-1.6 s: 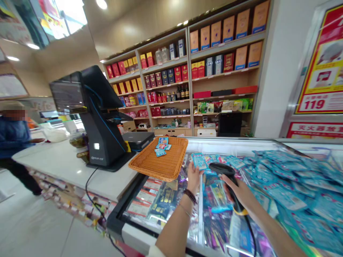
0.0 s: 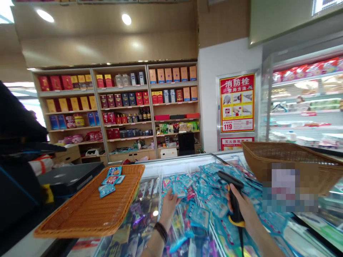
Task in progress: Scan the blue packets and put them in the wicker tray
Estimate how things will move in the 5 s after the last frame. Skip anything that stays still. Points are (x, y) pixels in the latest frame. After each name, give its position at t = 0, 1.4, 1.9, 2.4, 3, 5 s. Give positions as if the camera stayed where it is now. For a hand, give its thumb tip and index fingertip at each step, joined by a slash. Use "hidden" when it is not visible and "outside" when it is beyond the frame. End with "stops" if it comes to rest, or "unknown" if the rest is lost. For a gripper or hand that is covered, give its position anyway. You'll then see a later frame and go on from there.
black and yellow barcode scanner: (235, 194) (180, 207) (177, 209) (180, 204) (180, 204) (238, 194)
small blue packet: (107, 190) (109, 189) (112, 189) (144, 183) (157, 198) hidden
left hand: (181, 191)/(177, 188) (112, 190)/(109, 186) (115, 186)/(112, 184) (144, 181)/(142, 183) (158, 198)/(155, 193) unknown
right hand: (226, 184)/(227, 191) (172, 199)/(177, 206) (170, 202)/(174, 214) (174, 196)/(177, 203) (173, 198)/(177, 210) (228, 184)/(233, 194)

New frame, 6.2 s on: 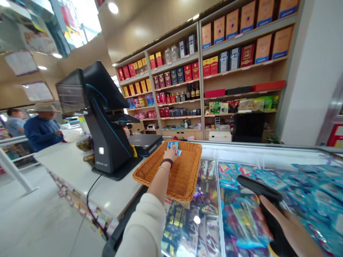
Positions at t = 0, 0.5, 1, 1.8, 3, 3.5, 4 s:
black and yellow barcode scanner: (268, 208) (264, 208) (274, 214) (262, 215) (330, 222) outside outside
small blue packet: (174, 151) (180, 156) (192, 160) (215, 181) (226, 186) (337, 181) hidden
left hand: (180, 157)/(174, 149) (183, 159)/(181, 155) (194, 159)/(192, 156) (219, 183)/(213, 177) (227, 185)/(219, 179) (334, 188)/(312, 175) (248, 173)/(247, 165)
right hand: (257, 195)/(258, 207) (251, 197)/(254, 211) (260, 197)/(258, 205) (250, 207)/(262, 227) (306, 204)/(318, 225) outside outside

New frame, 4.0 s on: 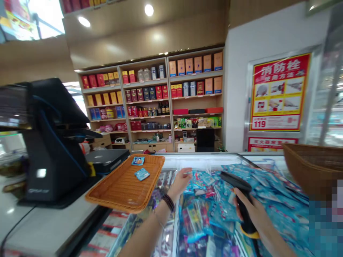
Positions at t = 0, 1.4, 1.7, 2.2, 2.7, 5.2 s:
black and yellow barcode scanner: (241, 198) hidden (205, 196) (196, 207) (194, 210) hidden
small blue packet: (142, 174) (148, 163) (172, 176) (172, 188) (171, 187) hidden
left hand: (191, 176)/(192, 170) (149, 165)/(147, 161) (173, 175)/(172, 175) (172, 186)/(172, 188) (171, 187)/(170, 186) (145, 164)/(142, 161)

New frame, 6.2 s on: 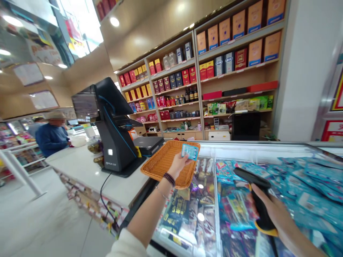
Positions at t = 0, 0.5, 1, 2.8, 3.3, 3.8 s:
black and yellow barcode scanner: (258, 195) (264, 200) (251, 201) (317, 228) outside hidden
small blue packet: (197, 161) (224, 177) (221, 176) (227, 181) hidden hidden
right hand: (248, 183)/(251, 192) (251, 189)/(254, 201) (240, 197)/(249, 212) (302, 216)/(297, 225) outside unknown

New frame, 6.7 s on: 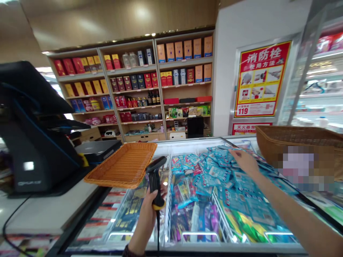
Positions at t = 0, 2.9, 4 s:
black and yellow barcode scanner: (155, 180) (149, 193) (116, 196)
small blue packet: hidden (182, 164) (139, 168)
left hand: (158, 188)/(160, 185) (157, 186)/(155, 190) (126, 187)/(124, 193)
right hand: (230, 150)/(232, 153) (186, 162)/(187, 163) (168, 157)/(167, 158)

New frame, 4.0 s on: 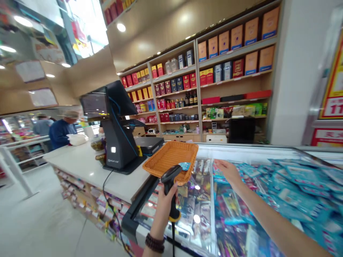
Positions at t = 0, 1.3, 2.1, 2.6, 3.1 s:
black and yellow barcode scanner: (170, 188) (219, 185) (219, 187) (211, 183) (166, 177)
small blue packet: hidden (245, 171) (241, 173) (238, 173) (196, 161)
left hand: (180, 182)/(175, 187) (231, 182)/(225, 186) (231, 184)/(224, 188) (221, 177)/(217, 182) (173, 169)/(171, 177)
right hand: (215, 161)/(213, 162) (249, 178)/(254, 176) (246, 178)/(251, 180) (242, 177)/(246, 177) (196, 160)/(198, 160)

